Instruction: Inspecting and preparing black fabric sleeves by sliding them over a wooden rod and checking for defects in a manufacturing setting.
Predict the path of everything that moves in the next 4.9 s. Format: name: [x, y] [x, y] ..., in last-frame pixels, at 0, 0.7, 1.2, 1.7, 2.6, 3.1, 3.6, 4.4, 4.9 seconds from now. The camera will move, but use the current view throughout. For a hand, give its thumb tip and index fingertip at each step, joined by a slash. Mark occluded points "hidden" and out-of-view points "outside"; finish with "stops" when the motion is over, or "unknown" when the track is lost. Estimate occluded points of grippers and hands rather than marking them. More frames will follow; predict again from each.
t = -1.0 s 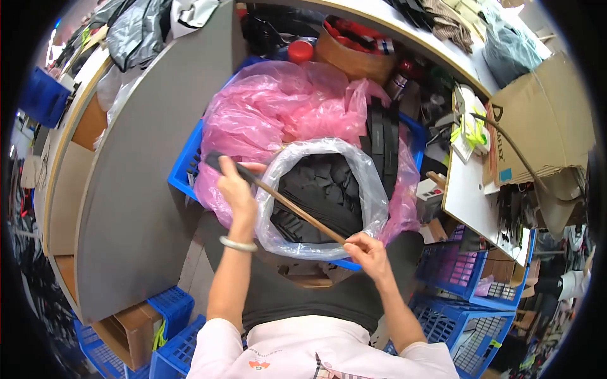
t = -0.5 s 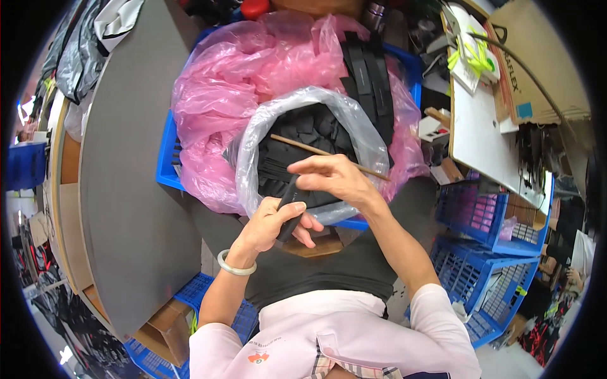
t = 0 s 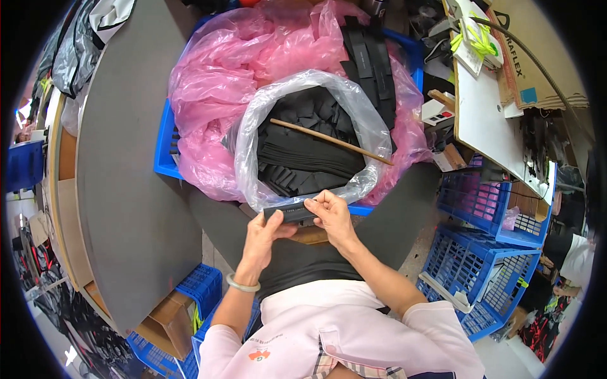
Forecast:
short black fabric sleeve: [292, 213] [271, 210] [263, 197] [270, 208] [275, 198] [268, 199] [280, 205] [298, 219] [308, 222]
long black fabric strap: hidden [285, 149] [307, 183] [332, 226] [343, 231] [324, 226] [311, 234] [293, 211] [315, 224]
left hand: [281, 209]/[291, 215] [261, 191]/[265, 184] [282, 186]/[287, 190] [264, 191]/[267, 177] [270, 176]/[275, 177] [262, 177]/[267, 176] [270, 170]/[273, 177] [304, 186]/[298, 192] [336, 214]/[332, 211]
right hand: [306, 202]/[310, 210] [283, 146]/[285, 139] [295, 192]/[299, 176] [320, 220]/[325, 217] [331, 223]/[342, 227] [314, 220]/[321, 221] [301, 243]/[295, 213] [305, 241]/[296, 214] [344, 259]/[350, 233]

